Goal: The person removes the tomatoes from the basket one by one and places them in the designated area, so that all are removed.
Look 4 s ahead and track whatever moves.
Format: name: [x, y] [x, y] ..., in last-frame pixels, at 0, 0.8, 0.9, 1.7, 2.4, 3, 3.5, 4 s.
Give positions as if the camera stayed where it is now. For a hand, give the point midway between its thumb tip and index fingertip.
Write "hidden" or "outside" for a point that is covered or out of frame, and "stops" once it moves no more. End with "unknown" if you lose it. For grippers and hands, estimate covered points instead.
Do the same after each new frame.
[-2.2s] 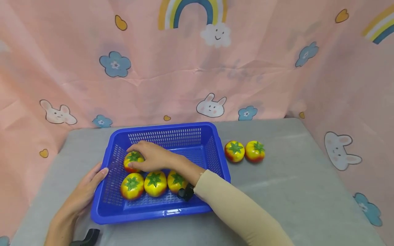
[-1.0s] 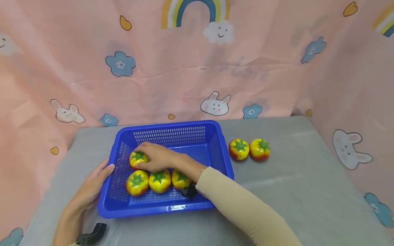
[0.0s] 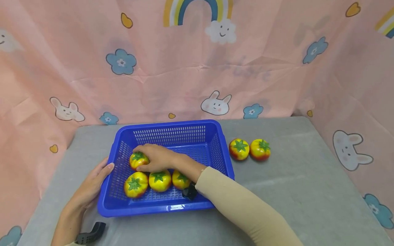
yellow and red tomato: [139, 161] [141, 155] [141, 155] [145, 143] [174, 142] [202, 142] [226, 144] [250, 142]
right hand: [141, 161] [143, 155] [143, 154] [147, 144] [174, 143] [203, 144] [228, 143] [252, 140]

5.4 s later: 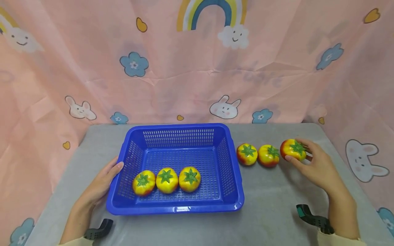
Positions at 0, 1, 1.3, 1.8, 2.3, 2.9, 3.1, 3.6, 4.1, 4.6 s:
right hand: [293, 148] [290, 152] [290, 152] [290, 151] [290, 150] [290, 152] [290, 151] [292, 148] [290, 143] [278, 144]

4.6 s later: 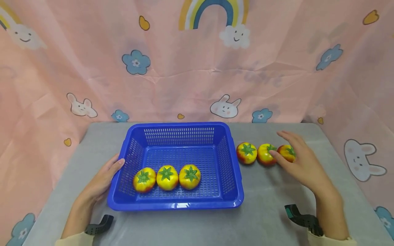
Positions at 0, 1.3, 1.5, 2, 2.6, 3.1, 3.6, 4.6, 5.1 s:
yellow and red tomato: [190, 176] [190, 176] [190, 176] [190, 176] [189, 176] [187, 176] [187, 175] [196, 162] [207, 156]
right hand: [278, 143] [221, 142] [211, 145] [192, 163] [190, 180] [185, 178] [185, 176] [195, 163] [205, 156]

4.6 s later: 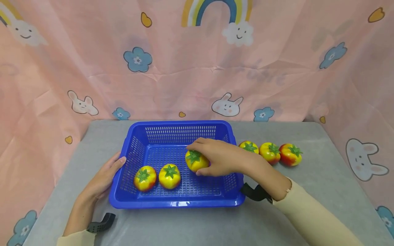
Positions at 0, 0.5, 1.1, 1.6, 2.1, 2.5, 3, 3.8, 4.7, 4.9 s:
yellow and red tomato: [197, 161] [208, 155] [236, 155] [248, 158] [256, 166] [255, 171] [255, 173] stops
right hand: [197, 161] [207, 154] [237, 152] [250, 156] [258, 163] [257, 169] [256, 171] [256, 170] [258, 170] [258, 167]

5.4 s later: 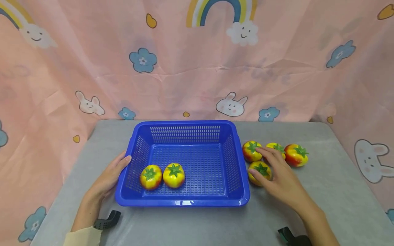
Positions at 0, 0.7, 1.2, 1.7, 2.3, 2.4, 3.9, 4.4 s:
right hand: [256, 160] [241, 152] [230, 143] [210, 140] [191, 146] [187, 149] [173, 177] [172, 177]

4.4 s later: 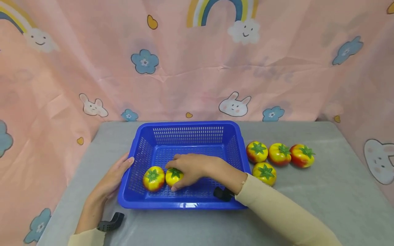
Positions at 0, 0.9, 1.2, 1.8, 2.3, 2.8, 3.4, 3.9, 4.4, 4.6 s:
yellow and red tomato: [176, 177] [174, 177] [175, 177] [176, 170] [179, 163] [188, 155] [200, 158] [215, 159] [230, 164] [237, 165]
right hand: [175, 178] [174, 180] [175, 178] [177, 168] [180, 164] [190, 156] [202, 160] [218, 161] [232, 165] [237, 166]

